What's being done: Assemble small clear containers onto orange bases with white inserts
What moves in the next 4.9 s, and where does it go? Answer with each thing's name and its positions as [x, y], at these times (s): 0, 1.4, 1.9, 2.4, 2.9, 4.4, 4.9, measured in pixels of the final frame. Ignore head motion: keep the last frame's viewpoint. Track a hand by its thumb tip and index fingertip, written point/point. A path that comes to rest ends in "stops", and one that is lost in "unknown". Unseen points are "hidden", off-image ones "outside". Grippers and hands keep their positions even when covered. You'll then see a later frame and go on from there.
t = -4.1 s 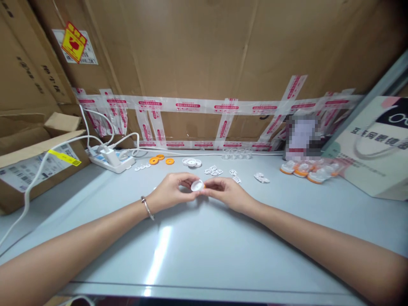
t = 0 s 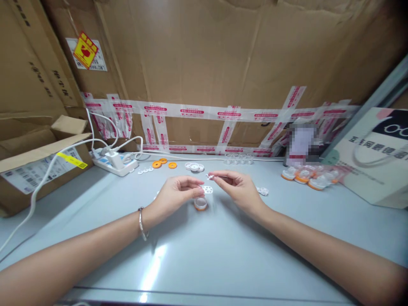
small white plastic clip: [209, 177] [207, 184] [205, 185] [206, 185] [209, 186] [209, 185] [210, 182]
right hand: [213, 179]/[210, 175] [209, 191]/[205, 185] [209, 192]/[204, 186] [207, 195]/[203, 183] [207, 188]/[205, 189] [212, 181]/[208, 178] [209, 186]/[206, 179]

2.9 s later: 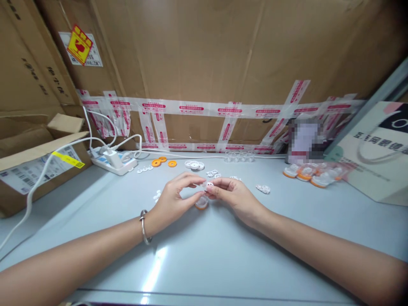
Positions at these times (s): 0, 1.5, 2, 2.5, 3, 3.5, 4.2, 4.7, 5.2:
white round insert on orange base: [201, 204] [201, 204] [201, 204] [201, 204] [201, 204] [201, 200] [202, 196] stops
white perforated disc: [208, 185] [204, 187] [206, 184] [209, 186] [213, 188] [214, 187] [204, 193] stops
small white plastic clip: [210, 184] [209, 184] [210, 181] [213, 185] [216, 187] [214, 185] [204, 191] stops
left hand: [203, 192]/[208, 183] [200, 187]/[199, 186] [203, 186]/[200, 185] [207, 187]/[203, 187] [208, 192]/[206, 193] [208, 207]/[206, 196] [209, 201]/[209, 190] stops
right hand: [207, 187]/[205, 188] [212, 180]/[208, 177] [209, 185]/[206, 178] [211, 189]/[209, 183] [211, 193]/[212, 187] [215, 186]/[204, 180] [205, 193]/[203, 193] [204, 194]/[204, 196] [212, 184]/[206, 173]

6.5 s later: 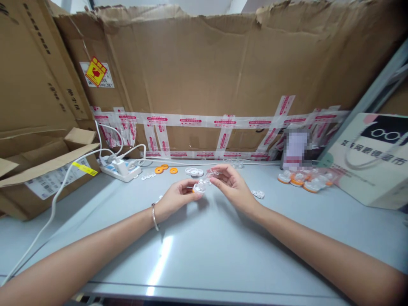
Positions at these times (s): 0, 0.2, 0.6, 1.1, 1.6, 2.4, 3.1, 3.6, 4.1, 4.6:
white round insert on orange base: [198, 190] [201, 193] [201, 195] [201, 196] [201, 197] [199, 201] [200, 192] [200, 193] [212, 187] [259, 162]
white perforated disc: [199, 187] [201, 191] [201, 193] [202, 193] [202, 194] [201, 197] [199, 188] [198, 189] [212, 185] hidden
clear plastic container cap: [206, 180] [207, 182] [205, 185] [204, 188] [203, 192] [202, 196] [198, 185] [197, 186] [212, 183] [258, 160]
left hand: [204, 196]/[203, 186] [205, 200]/[208, 189] [206, 201]/[207, 188] [205, 200]/[206, 187] [208, 205]/[200, 189] [203, 207]/[202, 193] [203, 195]/[204, 189] [202, 196]/[206, 193] [204, 202]/[204, 180] [189, 187]/[195, 181]
right hand: [212, 179]/[214, 171] [212, 181]/[213, 173] [207, 189]/[205, 182] [206, 191]/[205, 185] [201, 195]/[206, 190] [202, 197]/[207, 192] [203, 192]/[195, 196] [204, 194]/[196, 197] [212, 179]/[207, 181] [247, 164]/[257, 163]

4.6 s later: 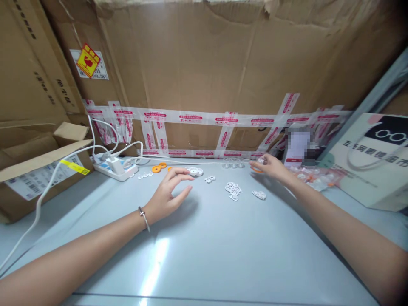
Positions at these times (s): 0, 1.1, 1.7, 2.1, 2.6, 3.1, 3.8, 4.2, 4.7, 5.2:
small white round button: hidden hidden [202, 221] [200, 237] [200, 237] [200, 237] [200, 237] [200, 237] hidden hidden
orange round base: [171, 169] [171, 169] [171, 169] [171, 169] [171, 169] [171, 169] [178, 173] [182, 176] [200, 210] [198, 209]
left hand: [189, 188]/[195, 181] [142, 177]/[142, 179] [205, 221]/[205, 216] [179, 192]/[179, 189] [147, 200]/[149, 196] [138, 212]/[139, 207] unknown
right hand: [249, 163]/[259, 163] [251, 162]/[251, 163] [210, 198]/[208, 199] [225, 197]/[221, 197] [203, 227]/[201, 213] [199, 232]/[197, 223] [202, 242]/[196, 227] [211, 238]/[206, 223] [213, 233]/[207, 223] [205, 243]/[200, 222]

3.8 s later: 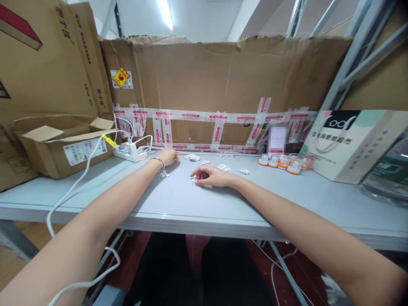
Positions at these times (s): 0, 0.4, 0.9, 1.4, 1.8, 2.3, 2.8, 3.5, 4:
orange round base: [180, 158] [183, 159] [196, 180] [195, 179] [196, 189] [197, 193] [197, 191] [197, 190] [192, 189]
right hand: [195, 185]/[191, 179] [201, 182]/[198, 177] [202, 180]/[199, 177] [197, 184]/[195, 178] [198, 194]/[195, 187] [202, 198]/[196, 191] [201, 197]/[197, 190] [200, 196]/[197, 189] [197, 194]/[197, 187]

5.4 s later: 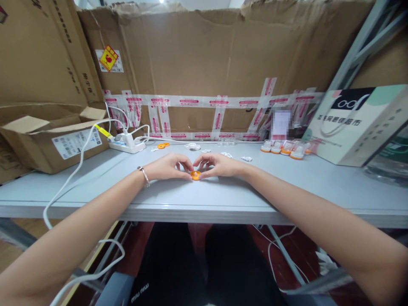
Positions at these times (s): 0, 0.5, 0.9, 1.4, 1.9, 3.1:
orange round base: [196, 176] [194, 175] [195, 176] [197, 178] [201, 185] [201, 176]
small white pin: [194, 173] [194, 173] [195, 173] [196, 175] [201, 182] [201, 174]
left hand: [193, 179]/[194, 173] [191, 177]/[197, 174] [190, 178]/[196, 177] [192, 178]/[198, 179] [192, 185]/[200, 187] [165, 165]/[164, 165]
right hand: [200, 180]/[194, 169] [200, 178]/[196, 174] [200, 178]/[196, 175] [202, 179]/[199, 178] [208, 188]/[203, 188] [205, 182]/[200, 170]

